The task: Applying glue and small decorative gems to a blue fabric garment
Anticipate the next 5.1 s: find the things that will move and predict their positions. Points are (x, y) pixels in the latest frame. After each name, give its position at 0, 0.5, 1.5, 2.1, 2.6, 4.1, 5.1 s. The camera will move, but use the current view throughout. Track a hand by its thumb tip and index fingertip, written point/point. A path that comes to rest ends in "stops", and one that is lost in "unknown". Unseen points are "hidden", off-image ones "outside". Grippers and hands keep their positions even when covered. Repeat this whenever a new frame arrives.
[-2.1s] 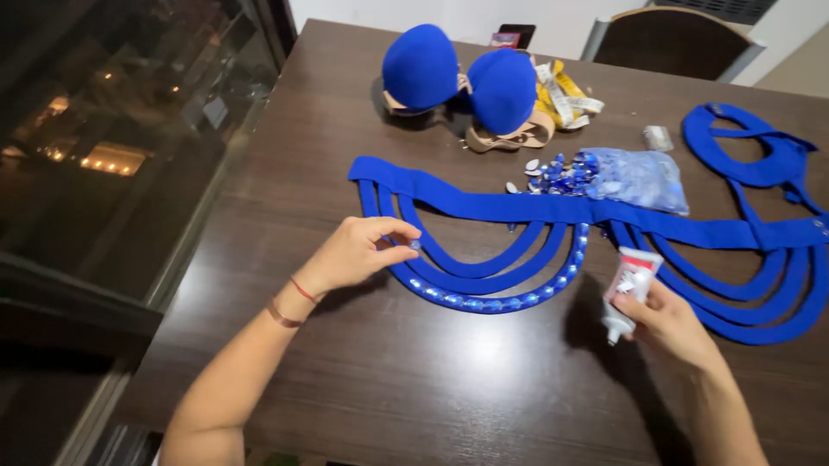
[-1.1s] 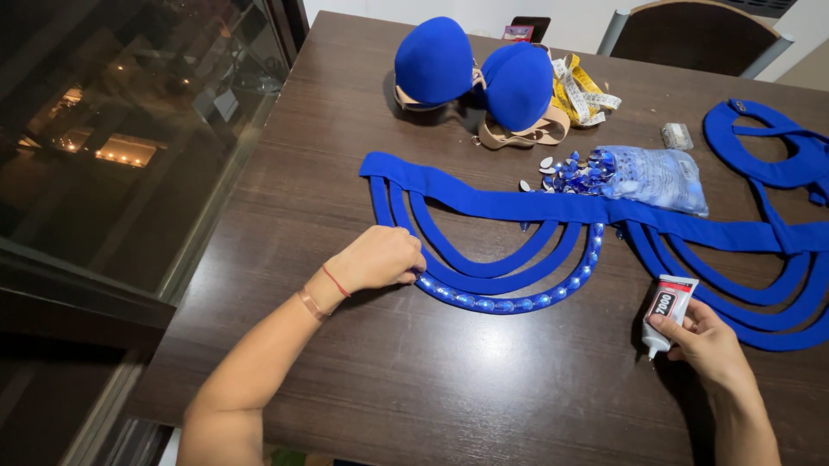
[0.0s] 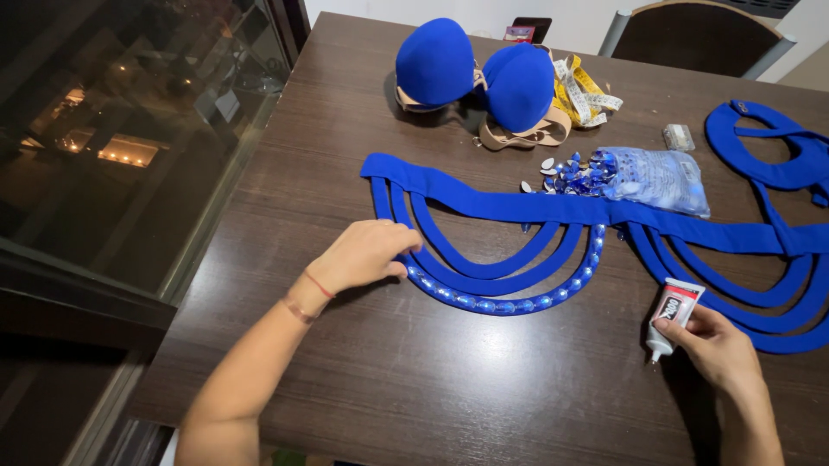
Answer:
left hand: (403, 277)/(410, 251) (410, 283)/(413, 275) (413, 284)/(413, 277) (415, 286)/(415, 281) (425, 308)/(432, 286) (495, 374)/(514, 305) (539, 346)/(559, 289)
right hand: (658, 321)/(673, 307) (500, 327)/(500, 286) (436, 329)/(437, 288) (419, 325)/(424, 282) (448, 359)/(458, 300) (516, 346)/(549, 276) (550, 236)/(592, 223)

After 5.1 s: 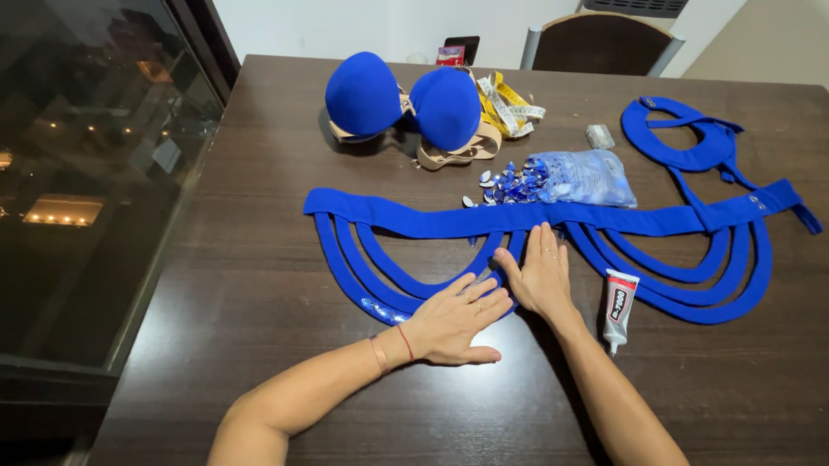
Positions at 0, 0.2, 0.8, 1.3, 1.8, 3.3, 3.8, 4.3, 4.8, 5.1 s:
B-7000 glue tube: (618, 307) (618, 307) (618, 304) (612, 303) (535, 251) (547, 239) (546, 254) (541, 259) stops
small blue gem: (468, 202) (468, 202) hidden hidden (459, 263) (460, 267) (475, 278) stops
left hand: (499, 359)/(511, 300) (502, 361)/(512, 300) (461, 196)/(478, 201) (462, 186)/(470, 180) (456, 265)/(460, 251) (463, 277)/(458, 255) (479, 294)/(472, 272) stops
right hand: (496, 249)/(534, 230) (497, 247)/(536, 229) (600, 304)/(648, 288) (611, 312)/(618, 288) (531, 241)/(517, 244) (594, 218)/(547, 220) (622, 227)/(555, 244) (618, 234)/(548, 256) stops

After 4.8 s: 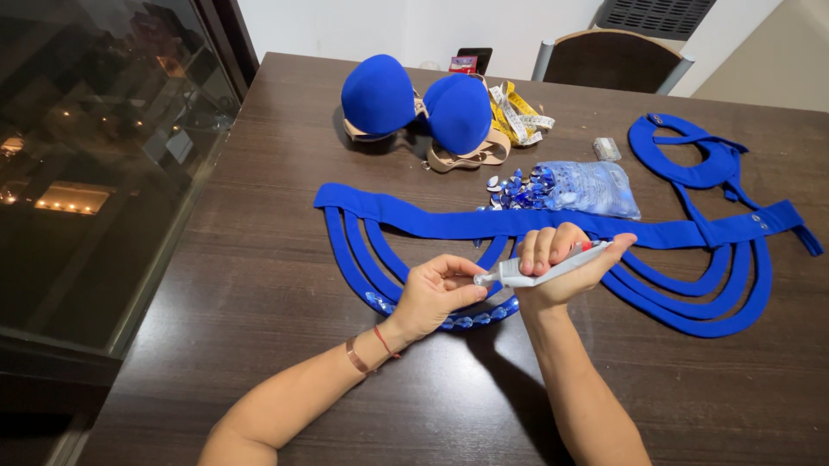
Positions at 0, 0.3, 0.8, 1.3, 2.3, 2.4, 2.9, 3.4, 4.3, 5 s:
B-7000 glue tube: (549, 267) (553, 265) (555, 266) (556, 269) (581, 276) (609, 272) (592, 344) (583, 339) stops
small blue gem: (481, 281) (481, 281) (479, 278) (479, 278) (473, 277) (456, 272) (399, 279) (359, 285) stops
left hand: (486, 292)/(480, 273) (486, 293)/(480, 272) (485, 291)/(478, 272) (484, 289)/(478, 269) (476, 288)/(470, 265) (459, 287)/(452, 265) (352, 282)/(364, 275) (353, 289)/(365, 290) (344, 290)/(362, 275) (353, 304)/(361, 297)
right hand: (631, 244)/(557, 263) (632, 242)/(561, 263) (633, 243)/(562, 264) (637, 246)/(564, 266) (659, 243)/(573, 259) (674, 233)/(602, 251) (574, 320)/(597, 340) (569, 321)/(589, 316) (570, 321)/(601, 300) (574, 332)/(600, 308)

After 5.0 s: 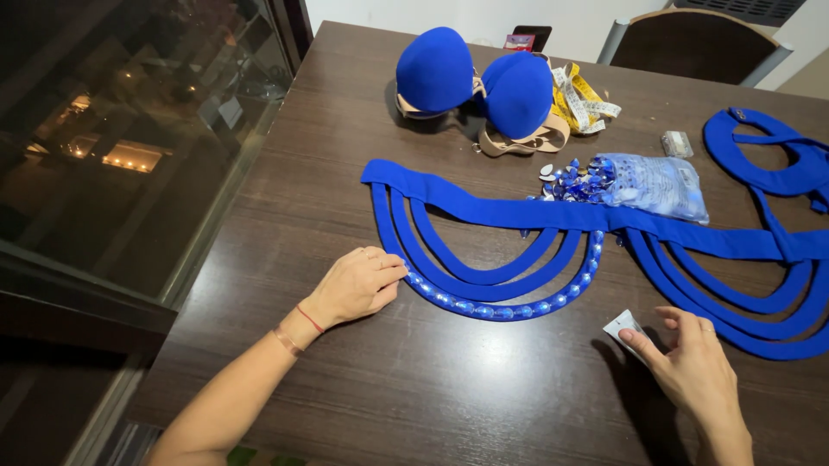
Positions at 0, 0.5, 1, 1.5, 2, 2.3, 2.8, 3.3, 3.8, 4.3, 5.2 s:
B-7000 glue tube: (633, 343) (633, 343) (633, 343) (643, 342) (687, 323) (688, 314) (644, 282) (594, 233) (595, 245) (585, 249) (592, 249)
small blue gem: (547, 170) (547, 170) (547, 170) (547, 170) (558, 164) (550, 181) (536, 217) (516, 265) (523, 262) stops
left hand: (396, 281)/(405, 275) (389, 274)/(396, 266) (397, 280)/(402, 274) (491, 199)/(490, 181) (551, 162)/(558, 167) (547, 158)/(553, 159) (538, 248)/(545, 229) (511, 274)/(515, 251) (524, 273)/(522, 248) stops
right hand: (625, 334)/(656, 313) (630, 335)/(662, 313) (631, 366)/(657, 326) (642, 365)/(647, 342) (678, 323)/(667, 322) (661, 323)/(657, 310) (639, 277)/(627, 267) (664, 195)/(613, 226) (673, 212)/(617, 230) (671, 217)/(608, 236) (679, 216)/(613, 238)

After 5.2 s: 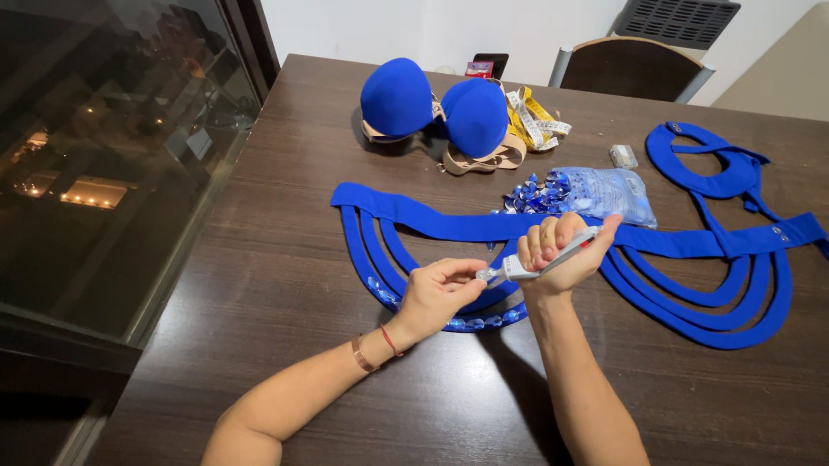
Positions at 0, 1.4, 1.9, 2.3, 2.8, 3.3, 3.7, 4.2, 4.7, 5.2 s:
B-7000 glue tube: (541, 258) (547, 252) (541, 284) (543, 337) (562, 353) stops
small blue gem: (484, 274) (486, 273) (449, 271) (421, 262) hidden hidden hidden hidden hidden hidden
left hand: (484, 284)/(482, 263) (482, 283)/(481, 262) (446, 278)/(447, 259) (417, 266)/(422, 258) (393, 258)/(401, 258) (352, 263)/(354, 269) (350, 262)/(353, 266) (373, 279)/(377, 284) (379, 279)/(387, 281) (384, 281)/(386, 281)
right hand: (616, 223)/(561, 247) (607, 198)/(563, 233) (543, 268)/(553, 291) (543, 330)/(552, 341) (441, 258)/(438, 263) (411, 330)/(409, 285) (432, 346)/(439, 278) (486, 304)/(503, 262) (494, 305)/(507, 264) (494, 304)/(507, 263)

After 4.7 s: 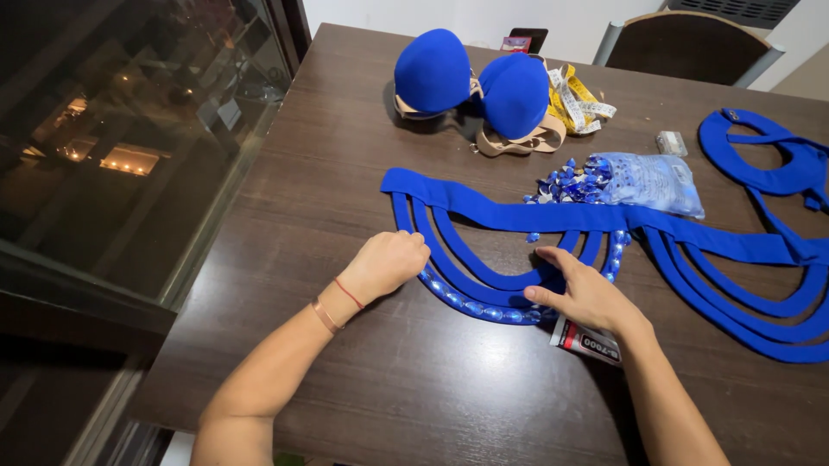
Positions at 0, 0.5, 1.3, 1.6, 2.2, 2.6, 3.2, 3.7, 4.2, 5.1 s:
left hand: (406, 258)/(413, 260) (410, 260)/(412, 260) (405, 257)/(414, 244) (403, 275)/(409, 263) (406, 279)/(413, 267) (408, 285)/(420, 251) (409, 290)/(421, 249) (412, 293)/(416, 262) stops
right hand: (525, 292)/(540, 250) (524, 291)/(540, 250) (523, 294)/(540, 250) (522, 294)/(539, 249) (522, 295)/(538, 250) (521, 294)/(538, 250) (522, 294)/(538, 250) (522, 296)/(538, 250) (519, 296)/(537, 250) (432, 300)/(433, 263)

